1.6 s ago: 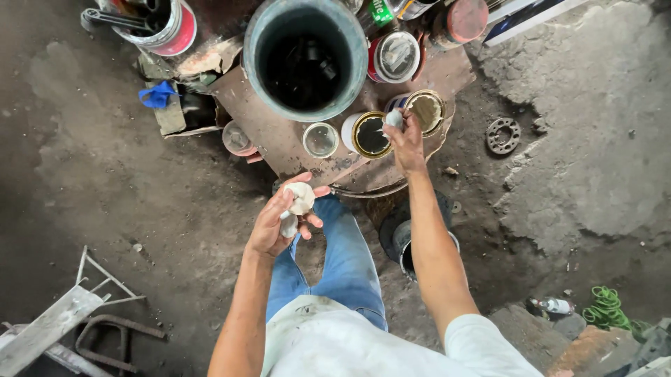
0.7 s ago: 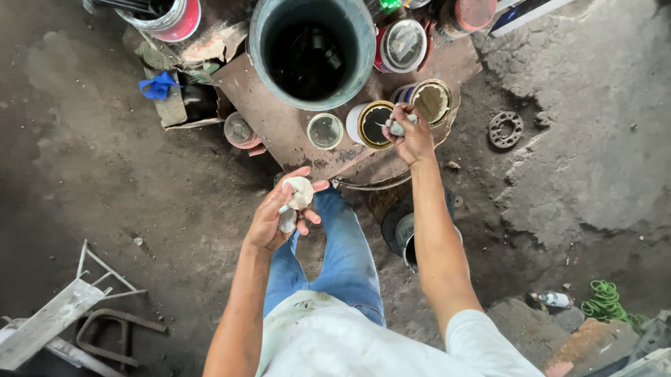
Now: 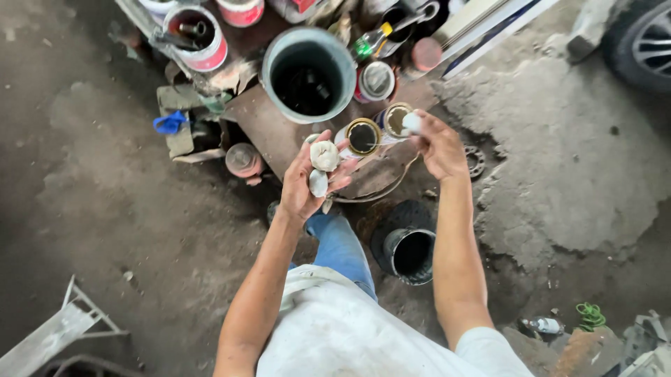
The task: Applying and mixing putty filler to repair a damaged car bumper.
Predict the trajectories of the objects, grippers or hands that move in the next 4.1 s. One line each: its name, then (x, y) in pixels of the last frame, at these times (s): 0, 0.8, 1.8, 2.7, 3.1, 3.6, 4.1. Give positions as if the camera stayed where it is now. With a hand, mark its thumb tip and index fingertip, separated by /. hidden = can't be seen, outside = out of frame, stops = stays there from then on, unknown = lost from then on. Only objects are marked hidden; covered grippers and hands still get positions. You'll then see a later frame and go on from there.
off-white putty lump: (324, 156) (343, 153) (329, 163) (332, 179) (329, 185) (334, 179) (308, 203)
grey putty lump: (412, 123) (388, 176) (338, 196) (332, 215) (322, 220) (334, 213) (295, 233)
left hand: (304, 144)/(330, 131) (315, 146)/(344, 126) (291, 166)/(322, 132) (311, 164)/(332, 156) (309, 172)/(330, 165) (308, 166)/(339, 155) (287, 183)/(320, 177)
right hand: (420, 126)/(419, 114) (370, 172)/(375, 177) (329, 203)/(350, 169) (336, 233)/(328, 205) (329, 227)/(329, 213) (329, 230)/(338, 204) (334, 261)/(341, 239)

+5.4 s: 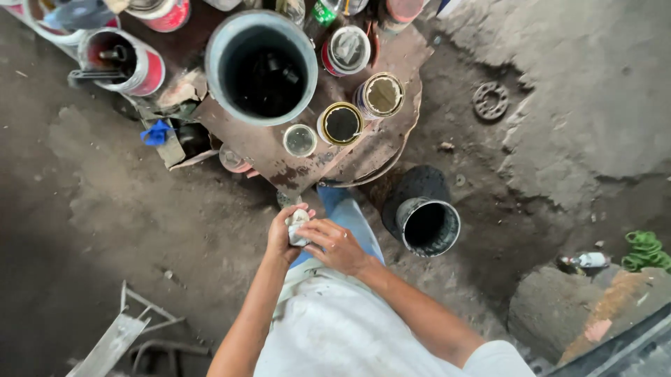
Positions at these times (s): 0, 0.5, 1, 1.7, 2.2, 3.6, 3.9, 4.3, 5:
off-white putty lump: (299, 220) (309, 196) (303, 187) (287, 226) (264, 225) (258, 232) (250, 244) (276, 224) (264, 211)
grey putty lump: (298, 236) (309, 210) (308, 204) hidden hidden hidden hidden hidden hidden
left hand: (293, 203)/(304, 202) (302, 183)/(312, 182) (288, 172)/(307, 169) (278, 192)/(296, 208) (269, 224)/(271, 206) (265, 257)/(264, 215) (248, 236)/(265, 211) (268, 213)/(282, 196) (244, 191)/(265, 183)
right hand: (307, 247)/(298, 229) (329, 199)/(326, 187) (325, 198)/(324, 163) (289, 225)/(278, 211) (272, 238)/(256, 217) (267, 232)/(262, 208) (249, 285)/(229, 237) (280, 235)/(265, 211) (296, 193)/(292, 175)

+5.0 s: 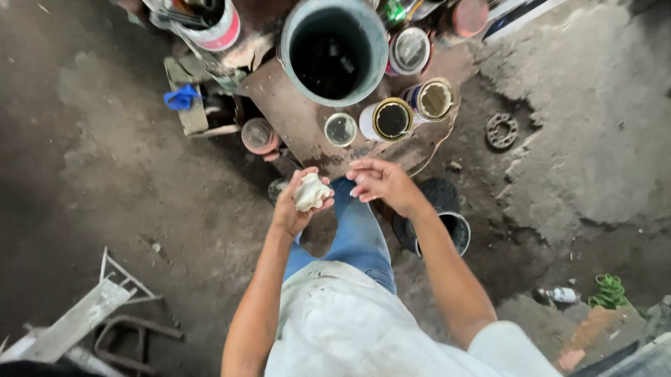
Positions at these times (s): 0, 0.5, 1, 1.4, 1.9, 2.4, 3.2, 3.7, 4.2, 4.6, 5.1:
off-white putty lump: (310, 193) (288, 204) (289, 207) (315, 203) (315, 196) (332, 175) (329, 166) (335, 169) (341, 166) (346, 162) (354, 153)
round gold can lid: (340, 129) (333, 131) (340, 144) (406, 126) (395, 118) (382, 121) (394, 115) stops
round gold can lid: (411, 49) (411, 49) (411, 49) (411, 49) (411, 49) (411, 49) (411, 49) (418, 45) (444, 97) (435, 100) (429, 96)
left hand: (297, 169)/(316, 166) (283, 191)/(289, 186) (270, 190)/(292, 188) (300, 179)/(324, 178) (308, 175)/(324, 176) (323, 156)/(336, 157) (320, 150)/(332, 150) (324, 154)/(335, 153) (331, 150)/(342, 150) (337, 146)/(347, 145) (343, 137)/(354, 137)
right hand: (358, 178)/(352, 161) (337, 138)/(337, 120) (353, 145)/(352, 140) (421, 134)/(423, 129) (388, 144)/(393, 127) (368, 138)/(380, 98) (385, 95)/(408, 56) (399, 70)/(412, 19) (428, 115)/(457, 100) (413, 119)/(429, 80) (411, 104)/(420, 75)

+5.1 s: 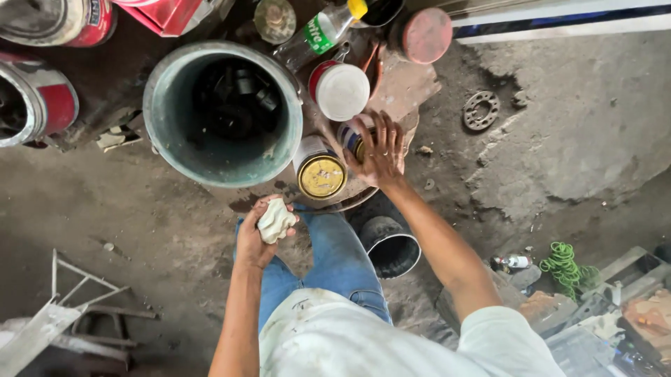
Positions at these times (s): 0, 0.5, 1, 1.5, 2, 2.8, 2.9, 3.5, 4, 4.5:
off-white putty lump: (276, 221) (270, 237) (286, 245) (267, 256) (264, 253) (264, 257) (265, 258) (262, 259) (253, 262) (243, 281)
white can with gold rim: (319, 170) (319, 170) (319, 170) (319, 170) (319, 170) (319, 170) (319, 170) (319, 170) (362, 151) outside
blue-labelled can with gold rim: (358, 139) (358, 139) (378, 155) outside outside outside outside outside stops
round gold can lid: (322, 177) (322, 177) (322, 177) (322, 177) (322, 177) (322, 177) (322, 177) (322, 177) (381, 140) outside
round gold can lid: (367, 147) (368, 149) (388, 158) (363, 18) (333, 13) (314, 6) (307, 1) outside outside hidden
Sprite bottle with yellow cap: (319, 36) (319, 36) (319, 36) (319, 36) (319, 36) (323, 54) stops
left hand: (262, 204)/(278, 197) (249, 221)/(274, 212) (277, 232)/(291, 220) (258, 243)/(270, 230) (255, 241)/(266, 228) (257, 246)/(266, 232) (256, 247)/(266, 233) (255, 247)/(263, 234) (235, 252)/(251, 237) (213, 270)/(240, 256)
right hand: (348, 151)/(357, 118) (349, 163)/(358, 117) (380, 180)/(373, 132) (340, 49)/outside (334, 50)/outside (328, 37)/outside (324, 36)/outside (320, 200)/(319, 146) (362, 175)/(375, 104) outside

